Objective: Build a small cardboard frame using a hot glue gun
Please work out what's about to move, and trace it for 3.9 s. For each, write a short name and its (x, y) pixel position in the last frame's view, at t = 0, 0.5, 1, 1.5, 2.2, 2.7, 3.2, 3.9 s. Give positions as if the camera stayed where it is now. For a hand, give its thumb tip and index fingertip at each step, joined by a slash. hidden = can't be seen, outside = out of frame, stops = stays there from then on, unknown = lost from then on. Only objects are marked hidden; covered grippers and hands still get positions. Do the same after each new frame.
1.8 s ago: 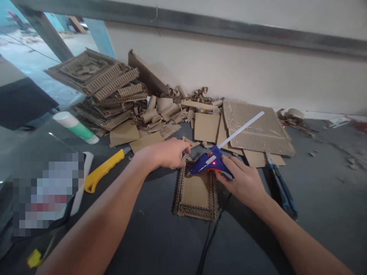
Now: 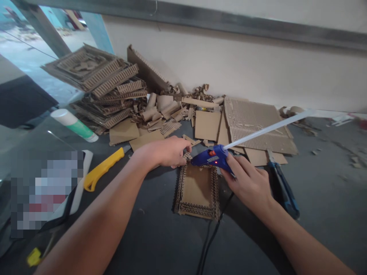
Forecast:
blue hot glue gun: (213, 157) (221, 155) (225, 154) (228, 151) (228, 151) (225, 153) stops
small rectangular cardboard frame: (197, 189) (197, 189) (195, 184) stops
small corrugated cardboard strip: (188, 156) (185, 154) (181, 148) (190, 160) (182, 158) hidden hidden hidden
left hand: (185, 163)/(190, 155) (183, 163)/(186, 155) (179, 160)/(183, 151) (194, 168)/(191, 167) (183, 162)/(182, 157) (186, 167)/(180, 161) (184, 168)/(182, 164) (184, 159)/(172, 166)
right hand: (224, 165)/(223, 154) (220, 166)/(231, 154) (222, 165)/(229, 158) (224, 163)/(228, 156) (224, 163)/(229, 156) (222, 164)/(227, 157) stops

